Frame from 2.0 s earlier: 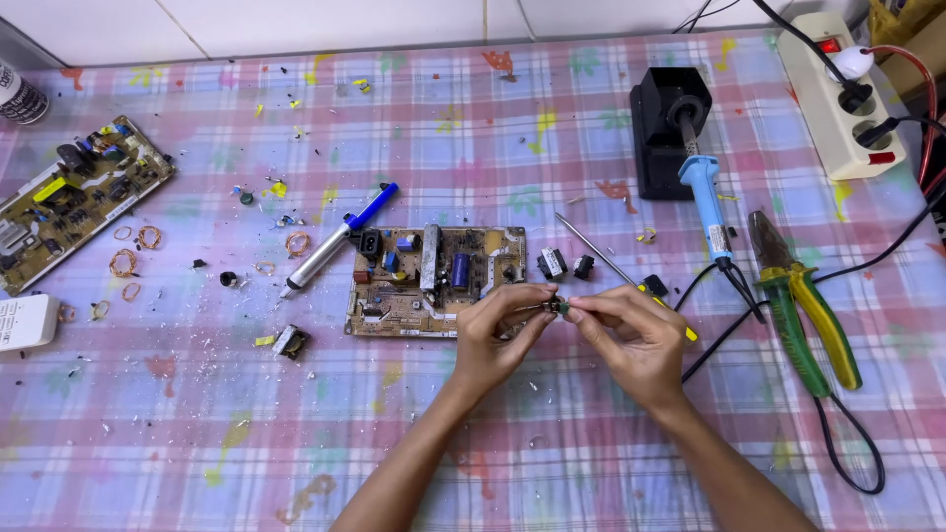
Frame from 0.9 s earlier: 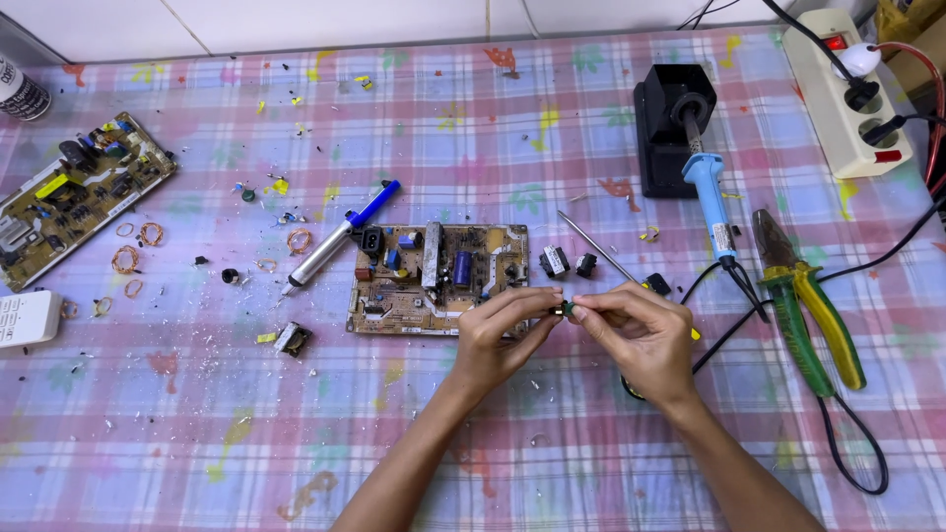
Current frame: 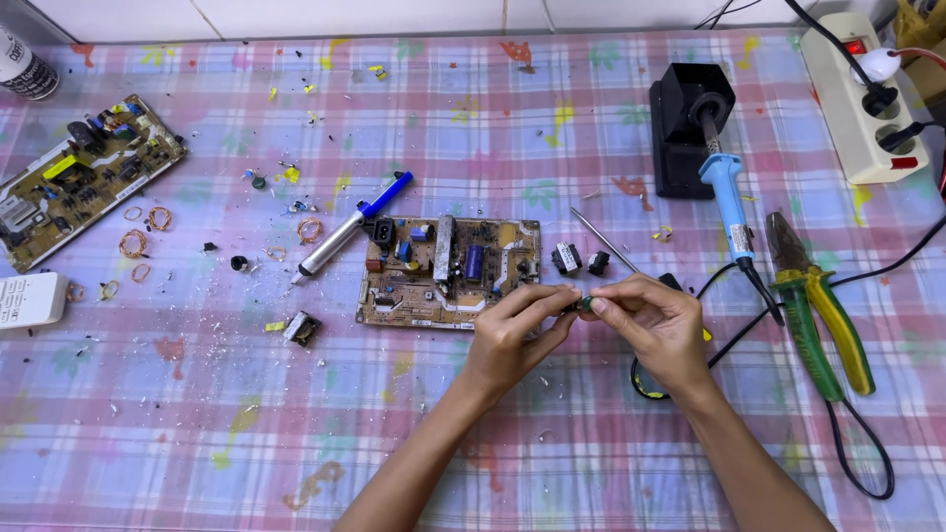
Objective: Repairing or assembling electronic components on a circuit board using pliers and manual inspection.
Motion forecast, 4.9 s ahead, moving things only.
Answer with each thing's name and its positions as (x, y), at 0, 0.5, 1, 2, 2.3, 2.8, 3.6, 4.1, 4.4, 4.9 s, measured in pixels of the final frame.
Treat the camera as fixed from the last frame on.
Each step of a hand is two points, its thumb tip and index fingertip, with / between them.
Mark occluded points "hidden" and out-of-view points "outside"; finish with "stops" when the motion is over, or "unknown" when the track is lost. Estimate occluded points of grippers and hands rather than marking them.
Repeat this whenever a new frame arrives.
small round green component: (584, 304) (592, 308) (585, 310) (582, 306) hidden hidden (622, 310) (623, 312) (621, 317) (615, 307)
left hand: (574, 305)/(582, 297) (574, 306)/(582, 298) (568, 307)/(570, 290) (575, 306)/(581, 295) (561, 294)/(567, 283) (569, 300)/(573, 286) (575, 310)/(576, 287) (576, 313)/(575, 286) (575, 314)/(575, 289) (578, 311)/(583, 296)
right hand: (593, 303)/(592, 292) (604, 302)/(602, 291) (594, 314)/(598, 302) (588, 306)/(589, 298) (622, 285)/(617, 284) (594, 297)/(593, 290) (594, 304)/(591, 298) (594, 304)/(591, 297) (592, 302)/(584, 301) (587, 299)/(585, 293)

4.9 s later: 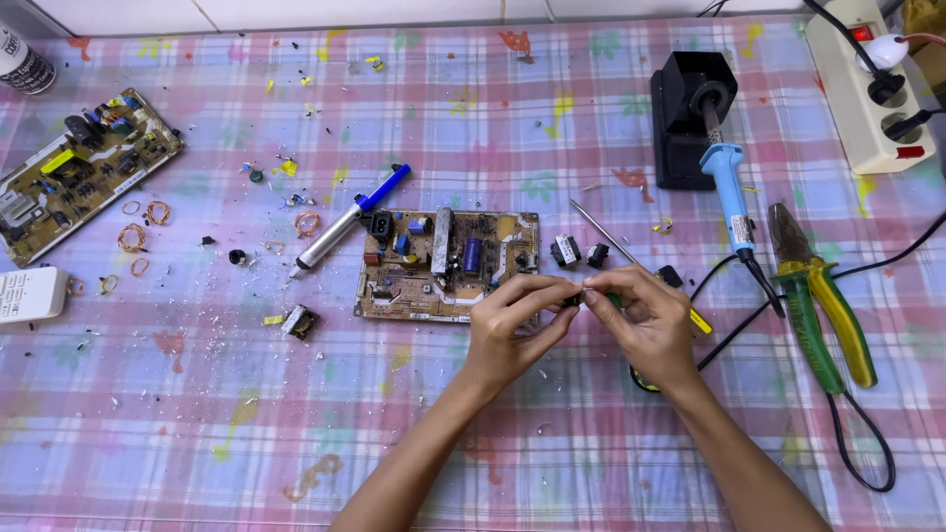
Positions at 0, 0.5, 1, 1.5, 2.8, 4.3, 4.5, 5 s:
small round green component: (613, 299) (614, 298) (623, 301) hidden (575, 300) (577, 300) (579, 298) (584, 292)
left hand: (576, 303)/(580, 288) (569, 301)/(571, 281) (577, 310)/(579, 286) (579, 311)/(578, 292) (567, 299)/(553, 287) (570, 303)/(564, 286) stops
right hand: (585, 291)/(583, 284) (582, 294)/(581, 291) (594, 287)/(587, 287) (593, 288)/(587, 291) (578, 306)/(585, 302) (580, 306)/(581, 313) (583, 303)/(579, 313) (584, 297)/(583, 295)

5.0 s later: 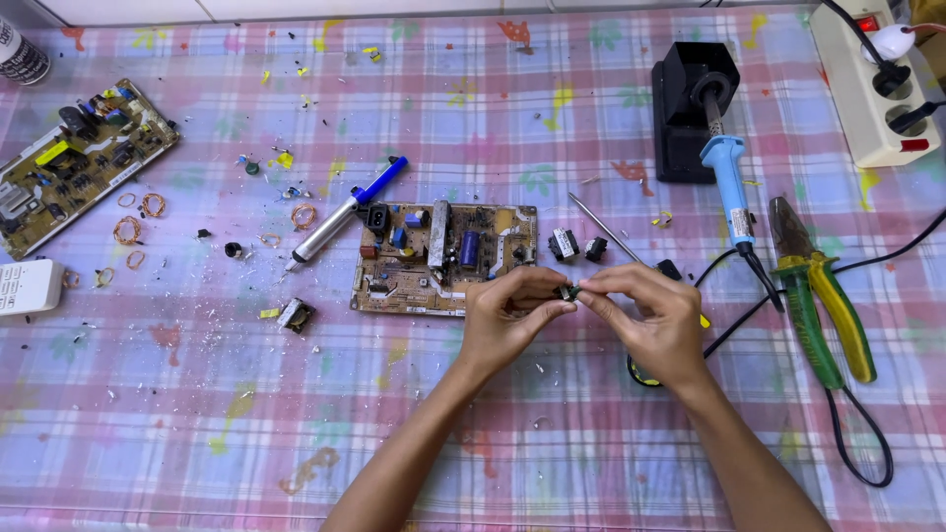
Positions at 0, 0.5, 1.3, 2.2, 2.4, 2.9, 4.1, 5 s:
small round green component: (581, 286) (585, 282) (591, 276) hidden hidden (629, 301) hidden hidden
left hand: (573, 303)/(567, 275) (571, 291)/(575, 276) (567, 291)/(571, 276) (560, 289)/(564, 264) (560, 287)/(558, 262) (563, 288)/(557, 264) (578, 301)/(575, 288) (574, 299)/(574, 283)
right hand: (581, 291)/(580, 289) (595, 280)/(593, 270) (602, 278)/(599, 268) (619, 266)/(608, 255) (604, 273)/(584, 265) (587, 284)/(586, 280) (585, 293)/(583, 295) (586, 286)/(580, 290)

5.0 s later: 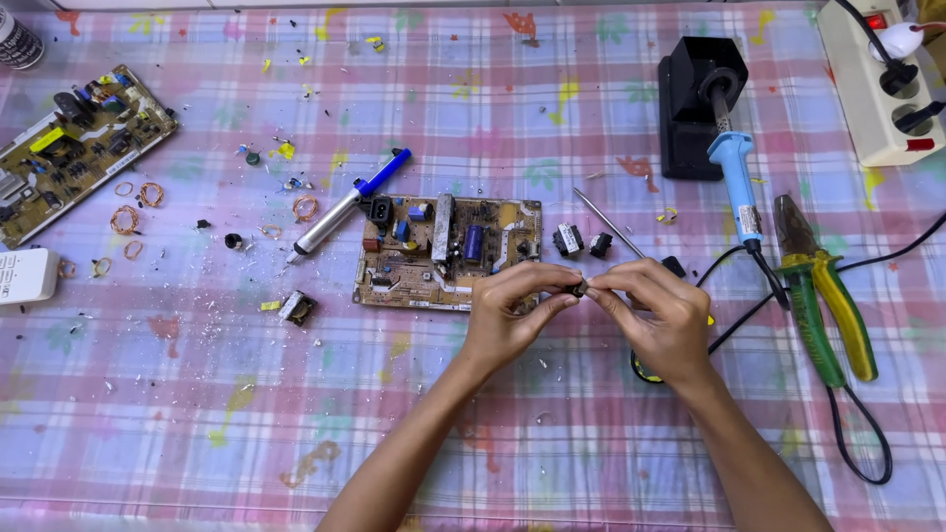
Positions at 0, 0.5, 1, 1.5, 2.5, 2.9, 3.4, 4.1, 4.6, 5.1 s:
small black coil component: (579, 288) (567, 275) (561, 273) (566, 283) (569, 286) (568, 290) (574, 281) (569, 281) (579, 297) (568, 282)
small round green component: hidden hidden (609, 270) (584, 283) (583, 292) (581, 299) (588, 288) (589, 284) (603, 309) (573, 266)
left hand: (581, 294)/(582, 278) (572, 285)/(565, 264) (566, 279)/(556, 260) (579, 293)/(562, 285) (572, 290)/(564, 293) (570, 290)/(566, 300) (569, 284)/(567, 264) (573, 292)/(562, 268) (572, 295)/(571, 280) (567, 285)/(558, 262)
right hand: (593, 281)/(588, 285) (591, 283)/(583, 279) (618, 274)/(609, 259) (584, 292)/(598, 283) (592, 290)/(595, 283) (589, 310)/(596, 294) (597, 292)/(603, 283) (595, 285)/(597, 271) (609, 312)/(611, 301) (578, 290)/(582, 283)

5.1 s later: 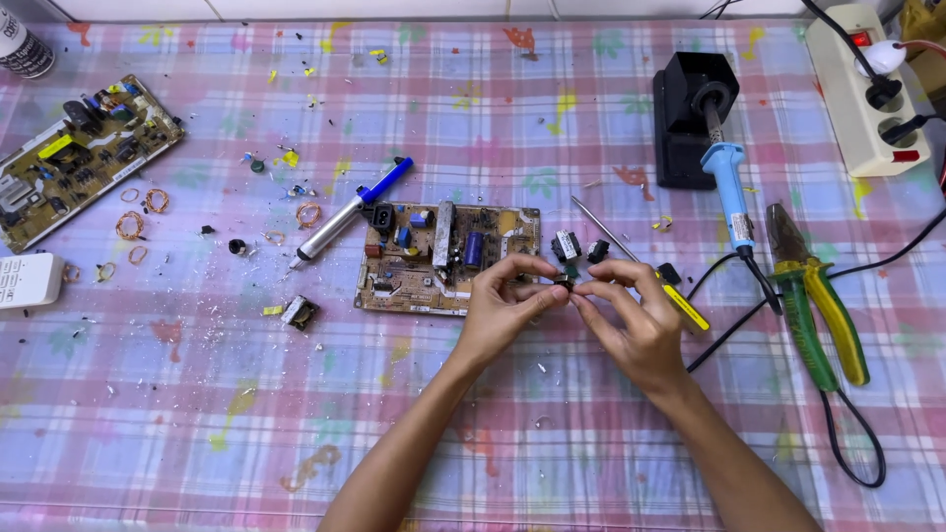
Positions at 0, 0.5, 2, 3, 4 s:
small black coil component: (565, 287) (569, 292) (572, 280) (533, 257) (515, 253)
pliers with green and yellow handles: (803, 281) (803, 281) (803, 281) (803, 281) outside
left hand: (564, 290)/(555, 268) (565, 291)/(550, 263) (574, 301)/(563, 267) (532, 274)/(525, 260) (508, 261)/(508, 245)
right hand: (575, 294)/(579, 288) (566, 307)/(583, 287) (580, 290)/(583, 268) (880, 240)/(870, 217) outside/(933, 393)

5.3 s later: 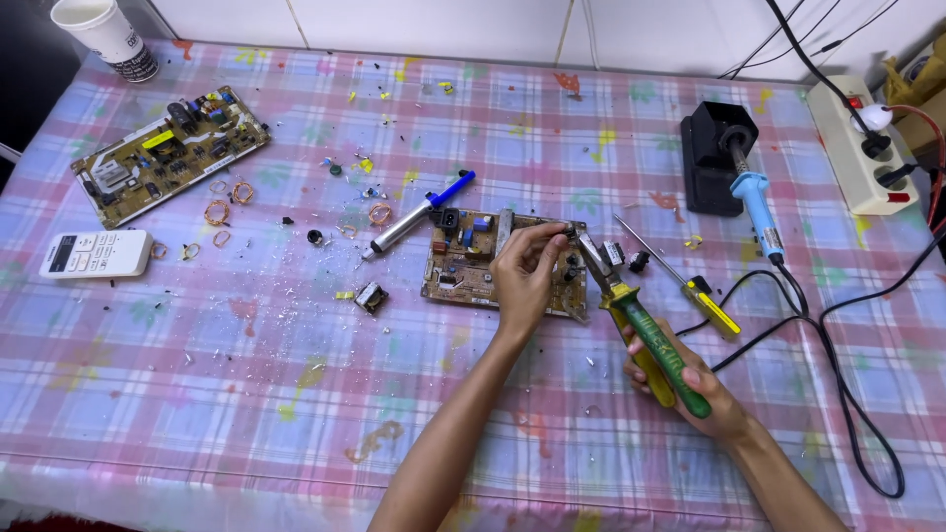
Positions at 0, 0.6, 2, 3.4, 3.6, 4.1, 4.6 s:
small black coil component: (571, 232) (576, 233) (585, 246) (575, 246) (585, 255) (586, 251) (607, 255)
pliers with green and yellow handles: (625, 306) (629, 309) (656, 315) (658, 307) (684, 294) (629, 228) (614, 225)
left hand: (564, 237)/(564, 228) (572, 241)/(571, 231) (578, 244)/(577, 240) (582, 250)/(580, 236) (585, 256)/(591, 241) (577, 252)/(593, 250) (607, 262)/(618, 254)
right hand: (685, 372)/(632, 356) (739, 375)/(629, 360) (775, 383)/(648, 348) (739, 367)/(665, 355) (719, 388)/(674, 350) (616, 286)/(618, 269) (646, 248)/(624, 257)

